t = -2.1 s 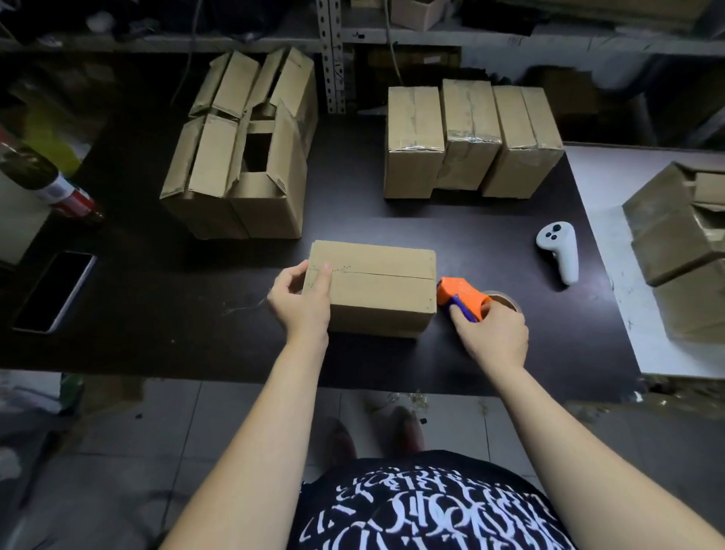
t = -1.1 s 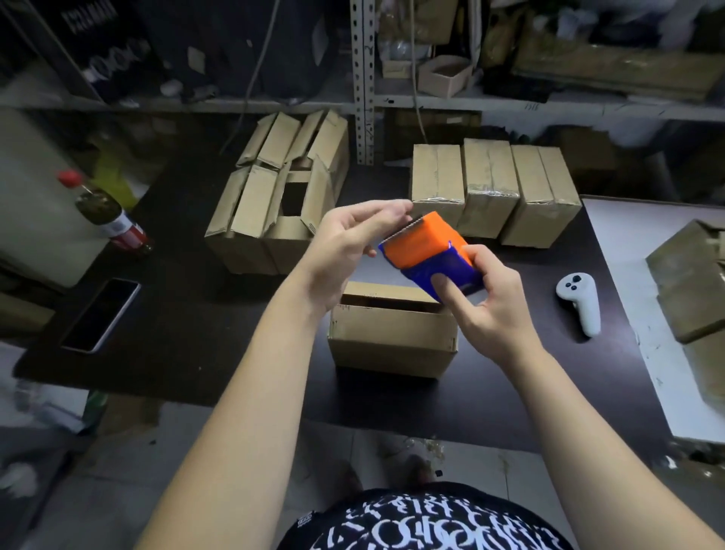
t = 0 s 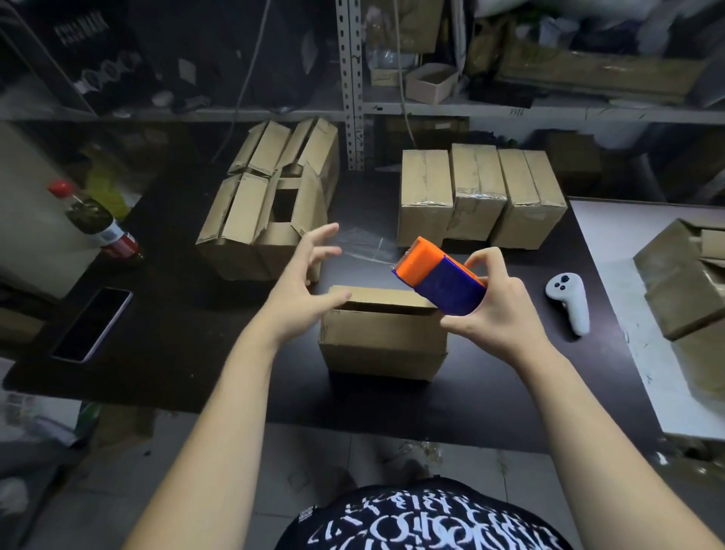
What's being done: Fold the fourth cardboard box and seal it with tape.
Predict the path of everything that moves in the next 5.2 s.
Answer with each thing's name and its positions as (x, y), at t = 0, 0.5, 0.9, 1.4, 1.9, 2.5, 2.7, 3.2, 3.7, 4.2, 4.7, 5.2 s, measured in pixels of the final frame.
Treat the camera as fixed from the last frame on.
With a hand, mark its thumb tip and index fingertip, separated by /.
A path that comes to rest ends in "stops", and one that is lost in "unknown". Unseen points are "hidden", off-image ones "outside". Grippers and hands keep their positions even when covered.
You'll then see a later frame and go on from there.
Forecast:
small cardboard box: (383, 332) (383, 332) (382, 331) (382, 334) (376, 332) (376, 332) (380, 333) (386, 331) (390, 329) (402, 330) (408, 332) (408, 333)
orange and blue tape dispenser: (442, 278) (434, 279) (416, 287) (404, 295) (401, 299) (400, 300) (400, 300) (411, 302) (466, 310) (508, 324) (518, 351) (498, 353)
left hand: (352, 290)/(339, 225) (352, 313)/(325, 256) (344, 302)/(319, 269) (341, 313)/(312, 282) (305, 306)/(307, 304) (308, 324)/(298, 311) (329, 294)/(333, 291) (340, 299)/(332, 291) (343, 297)/(334, 290) (353, 297)/(345, 289) (354, 297)/(346, 288) (358, 300)/(348, 288)
right hand: (445, 322)/(464, 274) (434, 301)/(444, 263) (416, 306)/(422, 271) (401, 301)/(410, 281) (394, 305)/(405, 279) (390, 307)/(404, 275) (401, 297)/(406, 269) (412, 299)/(410, 280) (469, 311)/(464, 293) (513, 324)/(512, 306) (527, 359)/(541, 365) (500, 359)/(537, 367)

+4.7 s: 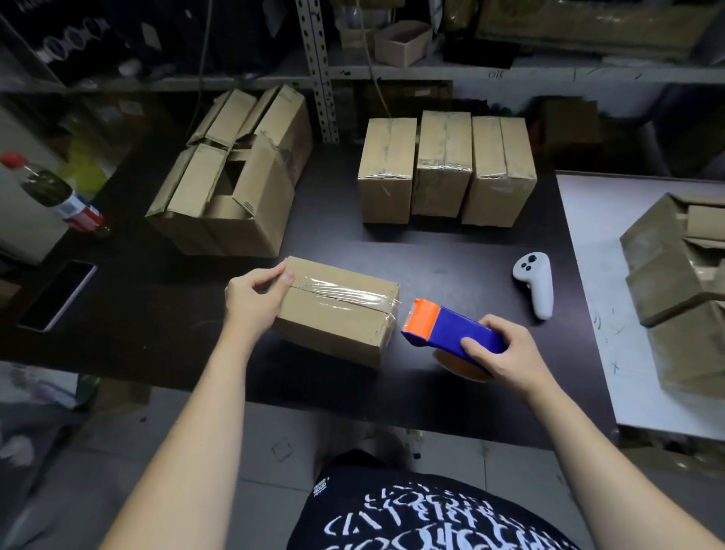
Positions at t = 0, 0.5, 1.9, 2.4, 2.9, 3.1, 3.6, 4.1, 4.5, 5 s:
small cardboard box: (338, 310) (337, 311) (360, 275) stops
orange and blue tape dispenser: (453, 333) (440, 336) (395, 278) (341, 286) (307, 299) (310, 295) (397, 301) (401, 329) (311, 336) (311, 336)
left hand: (289, 273)/(284, 264) (292, 275)/(285, 264) (332, 259)/(318, 270) (372, 246)/(383, 257) (353, 253)/(360, 254) (355, 241)/(361, 241) (377, 259)/(382, 262) (356, 241)/(350, 240) (335, 244)/(334, 248) (315, 264)/(319, 263)
right hand: (458, 342)/(478, 348) (438, 341)/(476, 350) (410, 290)/(431, 305) (388, 307)/(426, 321) (371, 316)/(412, 330) (373, 311)/(415, 330) (437, 299)/(453, 342) (415, 342)/(436, 355) (384, 260)/(370, 261) (369, 294)/(375, 303)

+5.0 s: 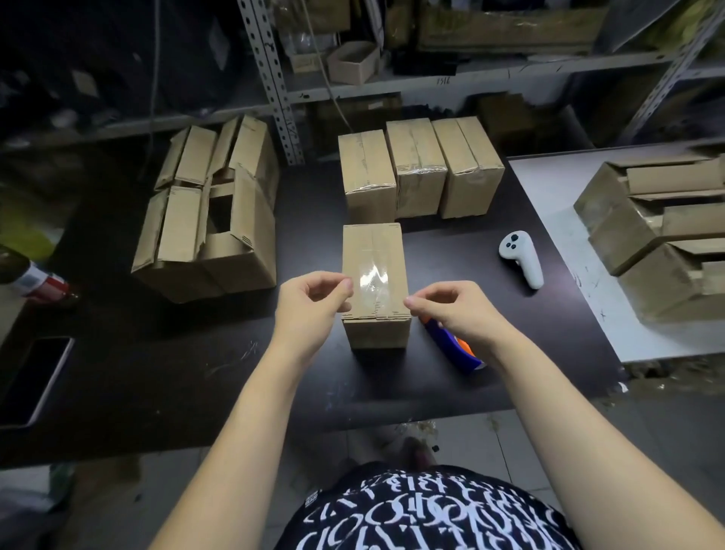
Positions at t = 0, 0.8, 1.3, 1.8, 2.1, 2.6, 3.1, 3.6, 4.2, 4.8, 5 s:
left hand: (347, 281)/(351, 279) (337, 305)/(347, 312) (330, 307)/(340, 312) (324, 302)/(330, 309) (332, 311)/(337, 323) (335, 301)/(340, 310) (346, 299)/(349, 304) (345, 297)/(346, 308) (344, 301)/(346, 308) (346, 310)/(332, 301) (346, 314)/(346, 306)
right hand: (405, 298)/(409, 305) (413, 298)/(415, 308) (408, 301)/(411, 309) (405, 304)/(407, 311) (406, 304)/(408, 312) (414, 296)/(411, 306) (424, 296)/(422, 308) (422, 296)/(422, 308) (417, 295)/(417, 307) (408, 304)/(412, 303) (409, 307)/(411, 311)

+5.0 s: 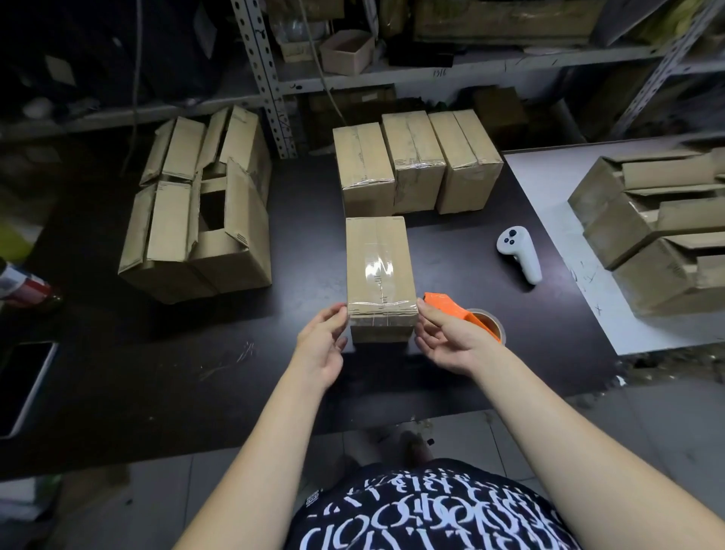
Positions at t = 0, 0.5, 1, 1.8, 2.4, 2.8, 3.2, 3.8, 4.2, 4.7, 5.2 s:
small cardboard box: (381, 278) (379, 278) (381, 278) (381, 277) (378, 278) (375, 274) (358, 273) (351, 264) (344, 268) (340, 266) (373, 265)
orange and blue tape dispenser: (468, 319) (468, 319) (468, 319) (468, 319) (468, 319) (468, 319) (468, 319) (468, 319) (468, 319) (468, 319) (459, 306)
left hand: (348, 314)/(347, 305) (337, 319)/(343, 304) (352, 320)/(358, 313) (354, 321)/(352, 328) (366, 323)/(348, 327) (361, 323)/(359, 305) (376, 319)/(376, 305) (311, 271)/(295, 255) (311, 291)/(275, 269) (334, 297)/(294, 287) (376, 284)/(336, 296)
right hand: (412, 305)/(414, 309) (424, 310)/(423, 299) (413, 319)/(414, 313) (417, 319)/(414, 316) (398, 319)/(412, 314) (413, 316)/(412, 305) (425, 282)/(426, 277) (394, 305)/(407, 270) (393, 268)/(408, 250) (395, 283)/(398, 265) (443, 325)/(475, 333)

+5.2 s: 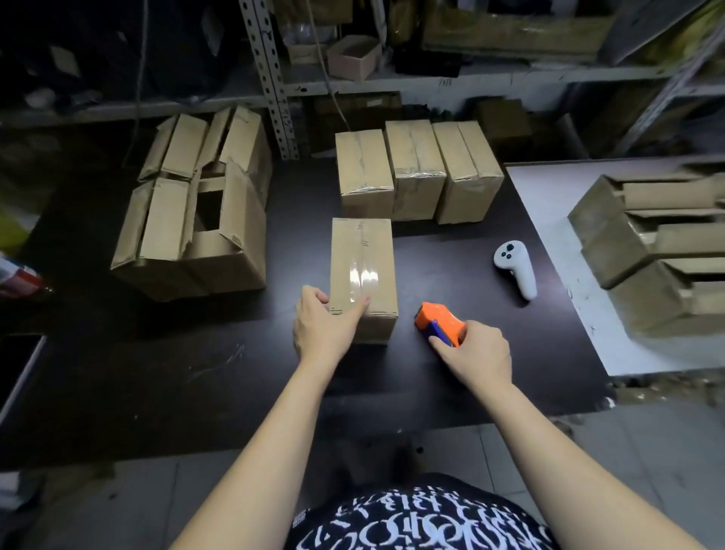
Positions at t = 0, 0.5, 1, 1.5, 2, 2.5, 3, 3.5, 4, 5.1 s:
orange and blue tape dispenser: (446, 327) (445, 296) (424, 290) (406, 299) (435, 322) (458, 318) (445, 333) (464, 334) stops
left hand: (368, 295)/(327, 305) (358, 274)/(352, 267) (384, 247)/(389, 242) (373, 245)/(377, 243) (347, 217)/(351, 209) (400, 256)/(406, 257) (362, 271)/(374, 266) (364, 288)/(369, 282) (329, 284)/(336, 281) (318, 304)/(316, 305)
right hand: (435, 338)/(466, 348) (433, 312)/(449, 308) (397, 313)/(418, 293) (392, 318)/(417, 300) (420, 335)/(443, 331) (450, 290)/(458, 320) (433, 346)/(457, 350) (391, 318)/(368, 306) (379, 329)/(368, 306) (407, 305)/(403, 324)

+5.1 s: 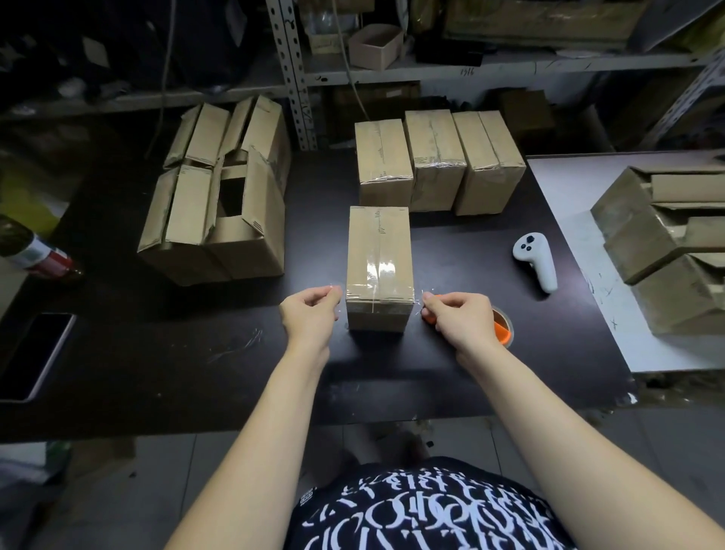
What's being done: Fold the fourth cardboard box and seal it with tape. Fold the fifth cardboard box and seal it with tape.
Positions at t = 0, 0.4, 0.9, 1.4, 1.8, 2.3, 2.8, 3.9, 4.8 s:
small cardboard box: (379, 268) (377, 267) (373, 267) (376, 266) (382, 265) (377, 262) (380, 261) (379, 181) (355, 189)
small cardboard box: (384, 162) (384, 162) (384, 162) (384, 162) (384, 162) (384, 162) (384, 162) (381, 108) (344, 115)
left hand: (337, 289)/(335, 290) (339, 289)/(330, 292) (337, 305)/(342, 294) (353, 304)/(354, 304) (357, 305)/(358, 299) (369, 307)/(353, 309) (355, 309)/(351, 305) (368, 216)/(356, 206) (186, 252)/(194, 255)
right hand: (425, 292)/(421, 310) (412, 297)/(413, 311) (415, 306)/(413, 297) (406, 305)/(406, 300) (415, 307)/(412, 307) (398, 304)/(417, 298) (407, 306)/(417, 286) (393, 212)/(403, 192) (283, 254)/(281, 237)

